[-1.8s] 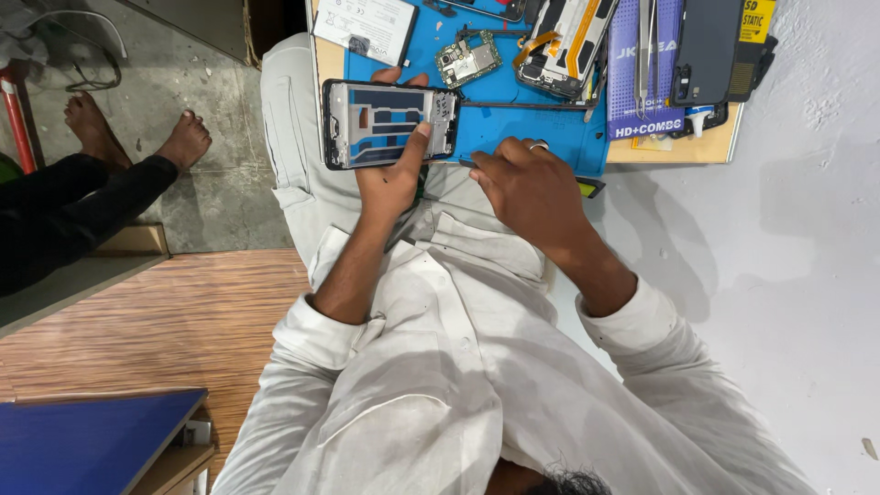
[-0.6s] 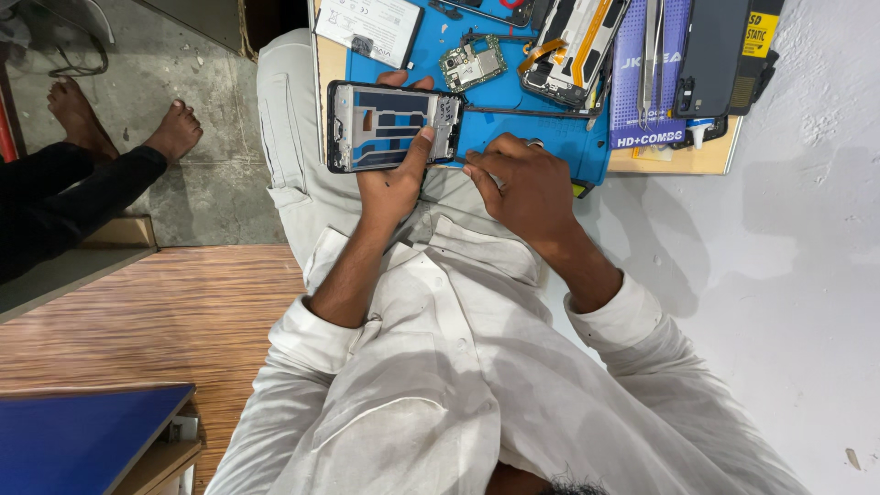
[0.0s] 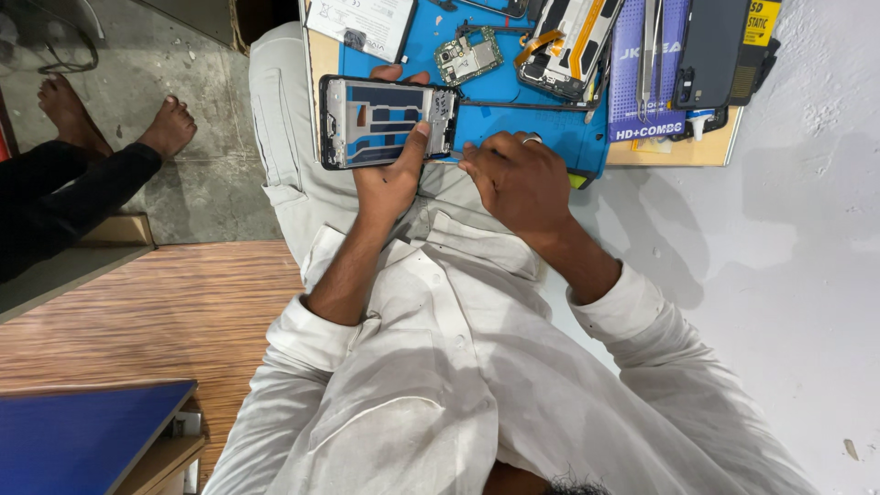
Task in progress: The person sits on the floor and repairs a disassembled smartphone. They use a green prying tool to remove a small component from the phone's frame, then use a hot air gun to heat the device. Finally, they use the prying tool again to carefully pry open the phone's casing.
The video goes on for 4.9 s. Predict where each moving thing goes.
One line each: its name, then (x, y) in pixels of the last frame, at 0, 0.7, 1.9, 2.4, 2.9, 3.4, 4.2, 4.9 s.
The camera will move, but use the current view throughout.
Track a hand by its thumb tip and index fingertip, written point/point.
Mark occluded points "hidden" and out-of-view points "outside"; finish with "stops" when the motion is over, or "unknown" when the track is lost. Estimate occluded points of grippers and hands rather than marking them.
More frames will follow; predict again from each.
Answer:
smartphone frame with blue strips: (388, 122) (391, 125) (377, 116) (403, 139) (410, 147) (325, 133) (298, 150) (302, 154)
green prying tool: (512, 169) (502, 171) (506, 167) (535, 212) (500, 213) (471, 231) (455, 226) (442, 222)
left hand: (427, 126)/(396, 75) (426, 128)/(395, 78) (417, 125)/(378, 72) (404, 141)/(408, 82) (406, 150)/(417, 90) (349, 169)/(357, 72) (334, 191)/(321, 86) (337, 204)/(309, 92)
right hand: (461, 164)/(468, 159) (462, 165)/(468, 158) (467, 162)/(472, 149) (511, 193)/(501, 194) (476, 201)/(472, 206) (443, 240)/(459, 226) (397, 245)/(439, 209) (402, 239)/(440, 219)

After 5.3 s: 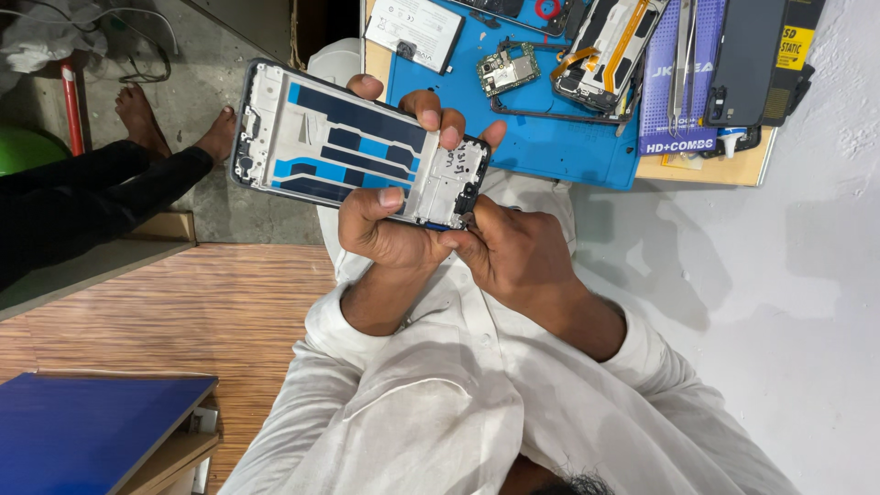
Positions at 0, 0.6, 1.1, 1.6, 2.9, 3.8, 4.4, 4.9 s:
smartphone frame with blue strips: (360, 144) (361, 149) (368, 146) (417, 161) (360, 154) (368, 182) (376, 196) (383, 232)
green prying tool: (474, 227) (474, 229) (525, 235) (531, 231) (503, 230) (553, 245) (482, 219) (511, 272)
left hand: (393, 198)/(374, 92) (394, 202)/(373, 97) (362, 170)/(369, 88) (382, 148)/(421, 108) (359, 187)/(375, 87) (425, 228)/(406, 112) (435, 237)/(413, 126) (442, 253)/(405, 157)
right hand: (441, 238)/(470, 219) (444, 238)/(462, 238) (469, 245)/(521, 248) (483, 220)/(487, 209) (510, 228)/(508, 235) (489, 227)/(497, 234) (476, 230)/(487, 239) (470, 229)/(471, 257)

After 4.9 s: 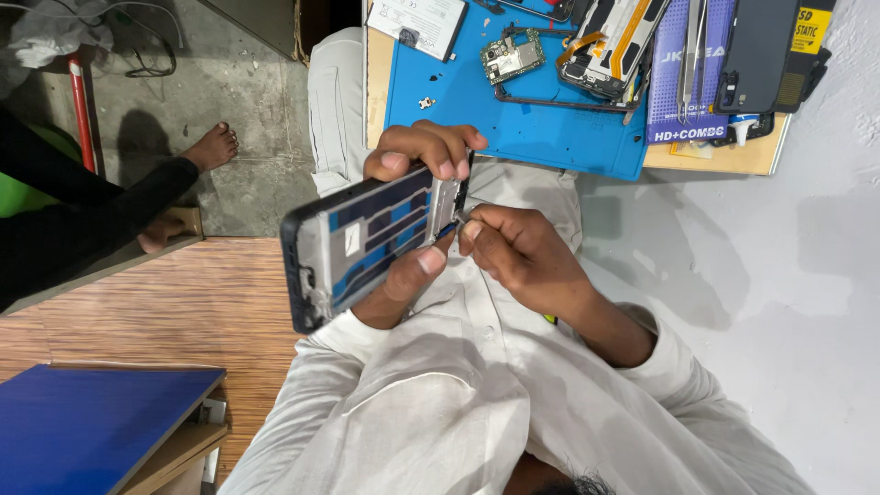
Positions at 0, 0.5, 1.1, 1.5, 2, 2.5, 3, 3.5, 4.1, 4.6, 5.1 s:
smartphone frame with blue strips: (378, 237) (344, 206) (357, 260) (362, 271) (368, 282) (389, 296) (374, 286) (377, 274) (368, 278) (381, 289) (377, 294)
green prying tool: (512, 272) (528, 262) (552, 247) (557, 246) (560, 250) (569, 245) (569, 244) (571, 239) (558, 247) (564, 235) (560, 240)
left hand: (438, 257)/(400, 160) (381, 260)/(355, 140) (430, 295)/(384, 189) (443, 300)/(388, 195) (447, 299)/(397, 205) (459, 300)/(417, 225) (453, 301)/(402, 215) (451, 299)/(404, 198) (443, 305)/(383, 205) (453, 317)/(399, 232) (456, 316)/(403, 234)
right hand: (470, 228)/(471, 257) (531, 241)/(513, 244) (477, 262)/(474, 224) (474, 264)/(477, 231) (473, 264)/(479, 242) (471, 253)/(483, 241) (469, 252)/(485, 237) (479, 249)/(491, 232) (482, 263)/(496, 238) (480, 246)/(494, 234) (484, 258)/(492, 246)

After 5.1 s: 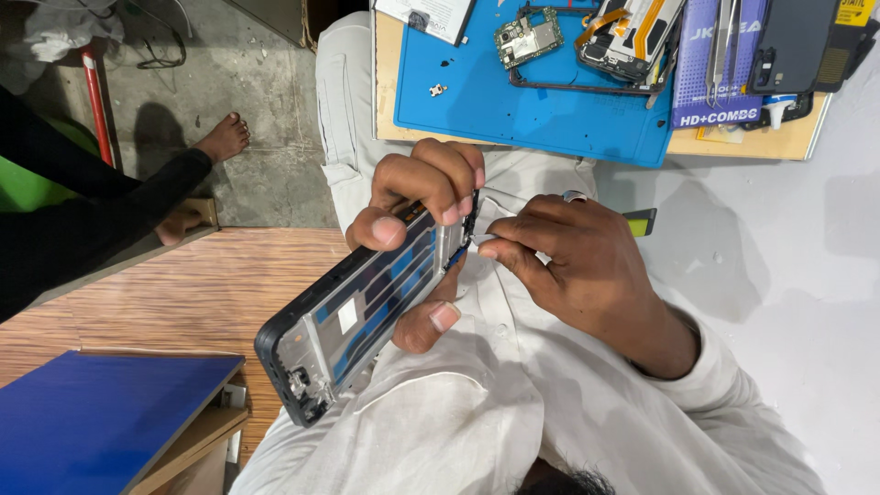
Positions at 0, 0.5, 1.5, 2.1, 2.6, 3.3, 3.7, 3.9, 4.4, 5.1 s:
smartphone frame with blue strips: (367, 298) (369, 288) (374, 305) (358, 290) (370, 282) (330, 239) (326, 186) (334, 191) (353, 174) (337, 188)
green prying tool: (567, 231) (569, 224) (566, 233) (567, 227) (571, 223) (564, 223) (553, 247) stops
left hand: (454, 317)/(389, 236) (453, 300)/(385, 212) (456, 312)/(390, 243) (445, 310)/(375, 224) (450, 294)/(380, 204) (411, 269)/(350, 159) (375, 247)/(346, 121) (395, 253)/(366, 126) (415, 237)/(399, 113) (398, 253)/(375, 126)
right hand: (486, 252)/(495, 239) (481, 235)/(494, 225) (484, 249)/(491, 241) (480, 245)/(493, 232) (479, 237)/(494, 226) (483, 235)/(500, 221) (492, 241)/(505, 241) (484, 237)/(506, 244) (477, 238)/(493, 238) (489, 233)/(506, 236)

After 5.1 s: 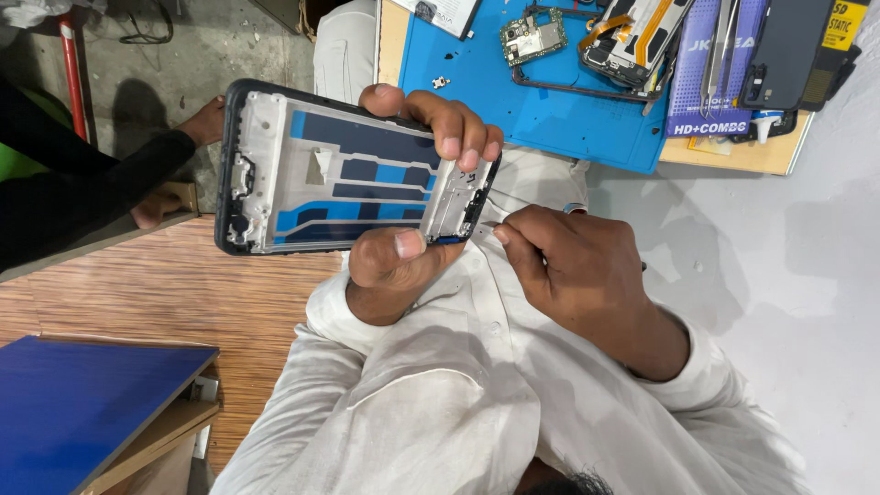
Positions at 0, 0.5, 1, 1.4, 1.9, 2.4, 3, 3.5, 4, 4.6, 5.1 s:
smartphone frame with blue strips: (355, 173) (357, 171) (347, 173) (360, 220) (365, 222) (368, 275) (366, 286) (344, 273) (323, 269) (356, 287) (366, 293)
green prying tool: (564, 247) (569, 255) (575, 263) (584, 276) (586, 270) (536, 264) (530, 290) (550, 274) (572, 256) (539, 249) (538, 246)
left hand: (414, 246)/(398, 110) (352, 232)/(390, 97) (405, 254)/(405, 117) (437, 279)/(418, 142) (440, 282)/(419, 148) (446, 315)/(398, 187) (439, 332)/(338, 244) (413, 331)/(315, 221) (400, 332)/(296, 201) (436, 336)/(347, 221) (443, 336)/(365, 224)
right hand: (499, 231)/(516, 235) (569, 255)/(571, 263) (500, 256)/(520, 258) (491, 265)/(514, 262) (493, 262)/(520, 263) (495, 248)/(510, 257) (503, 228)/(499, 270) (525, 225)/(532, 228) (530, 258)/(533, 248) (486, 251)/(497, 249) (492, 243)/(501, 245)

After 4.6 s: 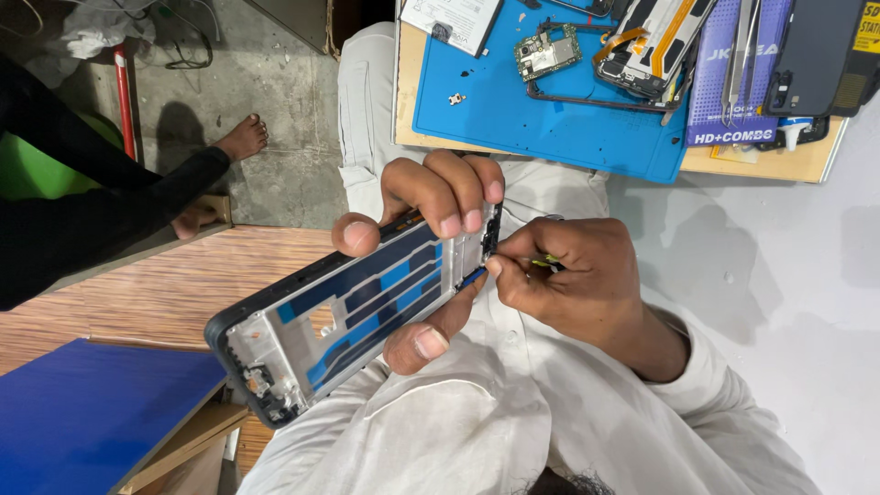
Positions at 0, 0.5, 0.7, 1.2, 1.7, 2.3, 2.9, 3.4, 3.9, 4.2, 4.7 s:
smartphone frame with blue strips: (357, 304) (367, 310) (367, 316) (298, 247) (337, 241) (345, 259) (363, 281) (398, 291) (412, 329) (427, 357) (373, 310)
green prying tool: (547, 263) (546, 260) (541, 261) (602, 232) (595, 244) (587, 258) (591, 272) (577, 274) (494, 245) (492, 246) (506, 246)
left hand: (437, 351)/(348, 243) (443, 350)/(364, 246) (443, 350)/(360, 249) (329, 332)/(297, 160) (378, 307)/(347, 169) (408, 312)/(371, 175) (443, 332)/(405, 198) (465, 321)/(444, 194) (485, 334)/(442, 250) (497, 363)/(435, 319) (448, 340)/(376, 253)
right hand: (494, 265)/(505, 263) (501, 257)/(510, 259) (510, 257)/(514, 254) (584, 240)/(585, 211) (520, 275)/(536, 281) (511, 280)/(528, 278) (508, 266)/(528, 266) (509, 269)/(523, 266) (503, 262)/(500, 263) (493, 257)/(489, 266) (513, 259)/(519, 264)

